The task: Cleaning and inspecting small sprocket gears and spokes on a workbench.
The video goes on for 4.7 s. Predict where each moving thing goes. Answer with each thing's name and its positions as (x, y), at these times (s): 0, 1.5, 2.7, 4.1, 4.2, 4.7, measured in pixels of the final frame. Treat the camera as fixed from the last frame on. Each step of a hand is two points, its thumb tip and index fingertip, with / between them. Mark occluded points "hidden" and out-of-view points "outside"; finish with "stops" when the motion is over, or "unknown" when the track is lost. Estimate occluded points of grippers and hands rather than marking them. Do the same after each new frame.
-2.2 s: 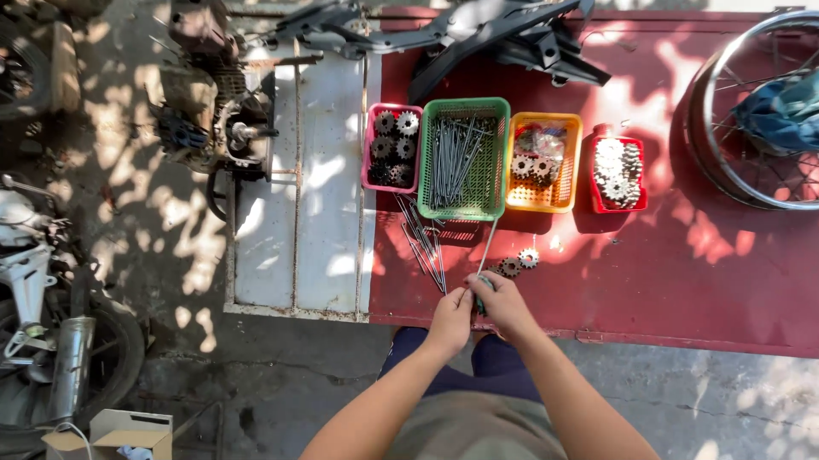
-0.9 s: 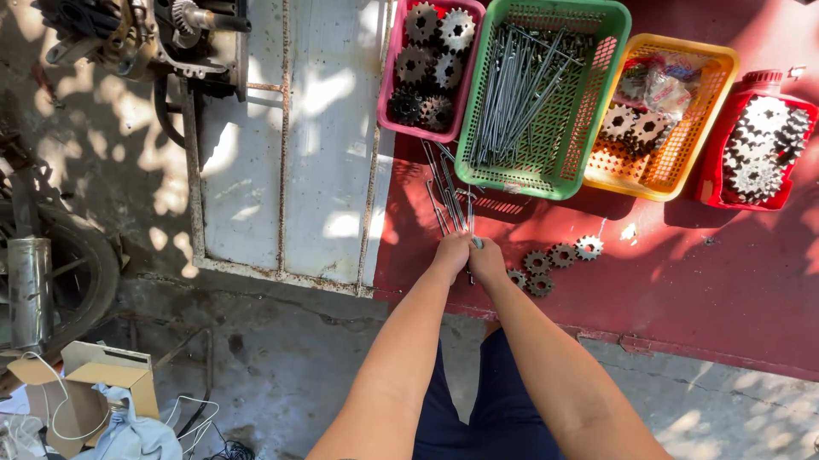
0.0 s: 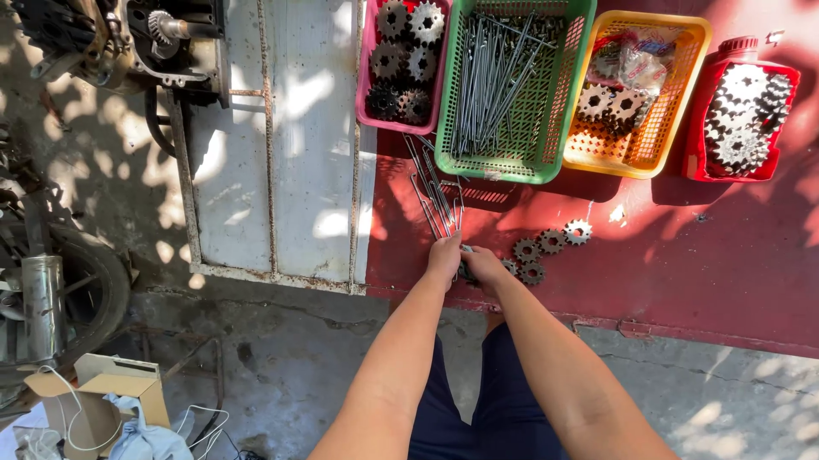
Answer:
small grey-green rag: (467, 262) outside outside outside outside outside
thin metal spoke: (429, 215) outside hidden outside outside outside
left hand: (464, 233)/(465, 244) outside outside outside outside outside
right hand: (453, 251)/(458, 255) outside outside outside outside outside

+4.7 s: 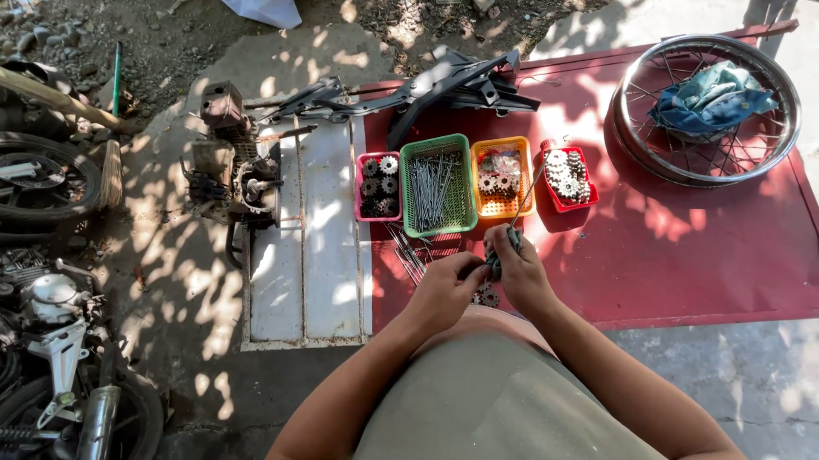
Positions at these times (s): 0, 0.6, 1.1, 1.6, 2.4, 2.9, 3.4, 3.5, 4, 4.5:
small grey-green rag: (503, 250) (489, 272) (497, 271) (490, 250) (467, 237) (492, 210) (501, 218) (513, 220) (561, 227) (552, 231)
thin metal spoke: (525, 202) (487, 226) (483, 232) (490, 216) (466, 240) (475, 236) (477, 248) (481, 245) (517, 263) (505, 267)
left hand: (487, 271)/(490, 271) (486, 267)/(486, 259) (484, 287)/(493, 265) (470, 255)/(481, 252) (456, 246)/(470, 260) (466, 252)/(479, 267) (466, 264)/(475, 282) (458, 265)/(469, 281) (492, 283)/(496, 302) (474, 296)/(480, 317)
right hand: (504, 224)/(490, 246) (480, 242)/(460, 235) (484, 243)/(482, 259) (491, 250)/(492, 233) (467, 255)/(461, 215) (491, 200)/(490, 192) (506, 201)/(498, 202) (515, 201)/(510, 202) (568, 211)/(567, 199) (549, 219)/(547, 213)

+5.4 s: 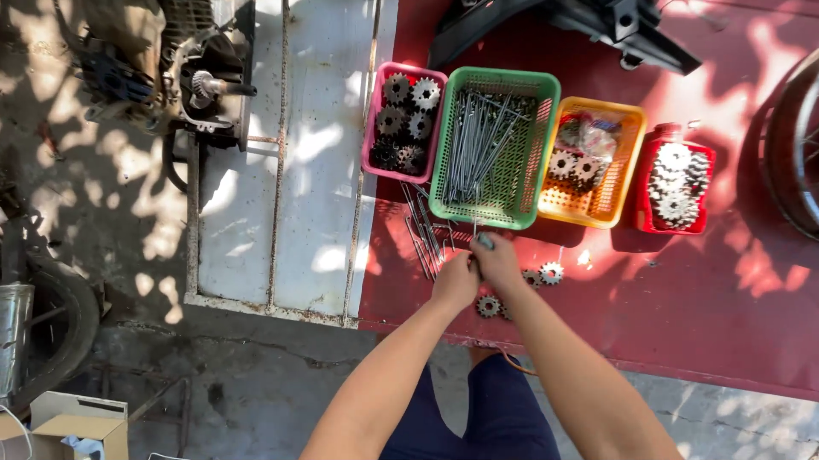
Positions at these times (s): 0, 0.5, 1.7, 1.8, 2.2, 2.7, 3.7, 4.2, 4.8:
small grey-green rag: (485, 241) (449, 249) (465, 259) (475, 281) (583, 332) (667, 424) outside outside outside
thin metal spoke: (475, 243) (449, 240) (458, 248) (458, 248) (458, 248) hidden hidden hidden hidden
thin metal spoke: hidden hidden (448, 270) (449, 272) (517, 328) outside outside outside outside
left hand: (475, 264)/(475, 266) (423, 246)/(427, 240) (442, 261)/(451, 254) (449, 281)/(459, 273) (499, 363)/(511, 356) outside outside outside outside
right hand: (469, 246)/(475, 246) (435, 251)/(437, 247) (451, 246)/(455, 251) (462, 267)/(467, 274) (613, 314)/(593, 295) (664, 426)/(638, 395) outside unknown

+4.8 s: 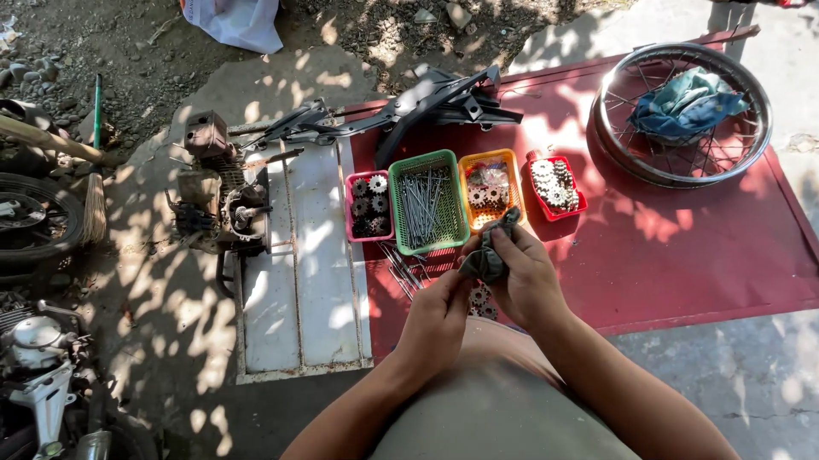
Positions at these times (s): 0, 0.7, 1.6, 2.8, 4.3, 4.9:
small grey-green rag: (490, 250) (486, 265) (473, 284) (459, 289) (461, 284) (468, 295)
thin metal spoke: (466, 266) (471, 272) hidden (442, 280) (434, 254) (443, 259)
left hand: (467, 288)/(480, 295) (470, 287)/(473, 288) (460, 278)/(452, 299) (432, 280)/(430, 304) (403, 231)/(411, 235) (460, 285)/(464, 294)
right hand: (500, 229)/(482, 229) (494, 231)/(473, 246) (454, 282)/(475, 294) (453, 290)/(463, 295) (461, 291)/(463, 305) (459, 295)/(462, 307)

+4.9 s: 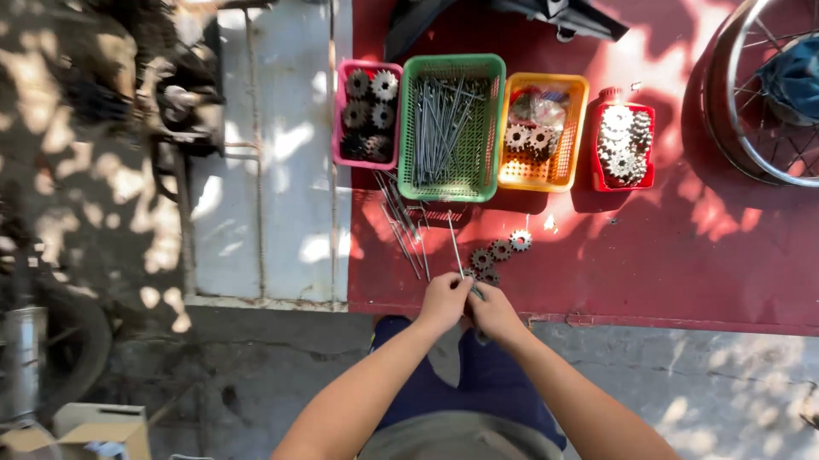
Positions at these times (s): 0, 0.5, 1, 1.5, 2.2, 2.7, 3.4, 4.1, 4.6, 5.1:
small grey-green rag: (476, 294) (425, 241) (417, 265) (412, 252) (411, 266) (430, 274) (552, 301) (579, 438) outside (652, 448)
thin metal spoke: (456, 250) (409, 222) (412, 247) (420, 246) (420, 246) (420, 246) hidden hidden hidden hidden
thin metal spoke: hidden hidden (385, 238) (398, 240) (399, 257) (396, 254) (537, 344) (598, 413) outside outside
left hand: (469, 280)/(471, 288) (393, 209)/(395, 209) (390, 243)/(394, 242) (400, 253)/(405, 247) (402, 261)/(401, 260) (408, 275)/(412, 274) (523, 390)/(527, 385) outside outside outside
right hand: (465, 294)/(465, 306) (419, 244)/(421, 250) (403, 263)/(407, 267) (404, 256)/(410, 260) (402, 270)/(403, 270) (424, 266)/(433, 262) (564, 271)/(555, 264) (543, 456)/(540, 432) (678, 450)/(654, 449) (642, 435)/(627, 410)

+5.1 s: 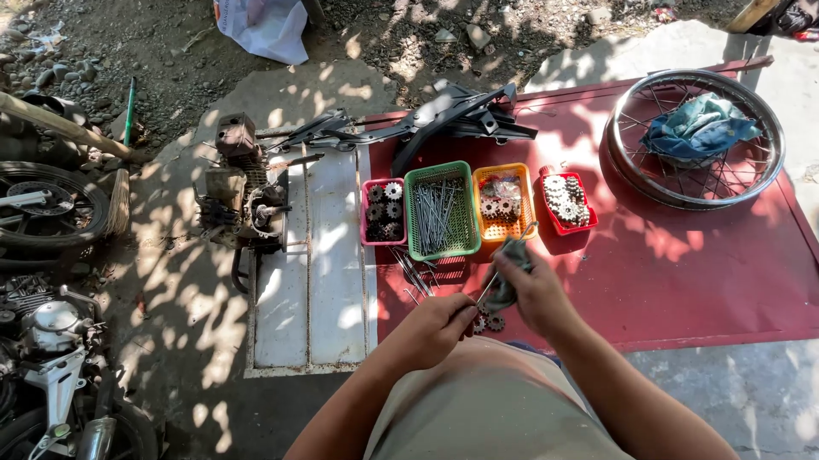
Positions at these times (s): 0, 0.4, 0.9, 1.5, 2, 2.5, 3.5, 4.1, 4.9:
small grey-green rag: (507, 272) (490, 277) (519, 263) (516, 287) (504, 276) (491, 290) (488, 293) stops
thin metal spoke: (500, 270) (487, 267) (499, 284) (474, 271) (476, 269) (473, 278) (472, 282) (474, 283) (464, 275)
left hand: (471, 312)/(473, 327) (475, 312)/(478, 327) (479, 321)/(476, 333) (438, 272)/(436, 302) (471, 279)/(474, 272) (474, 283)/(478, 280) (476, 293)/(472, 292) (479, 289)/(477, 290) (454, 271)/(463, 275)
right hand: (493, 258)/(491, 258) (475, 269)/(479, 234) (521, 236)/(514, 236) (514, 257)/(506, 273) (488, 278)/(482, 267) (478, 286)/(469, 267) (480, 296)/(471, 277) (481, 299)/(471, 279) (479, 300)/(471, 287)

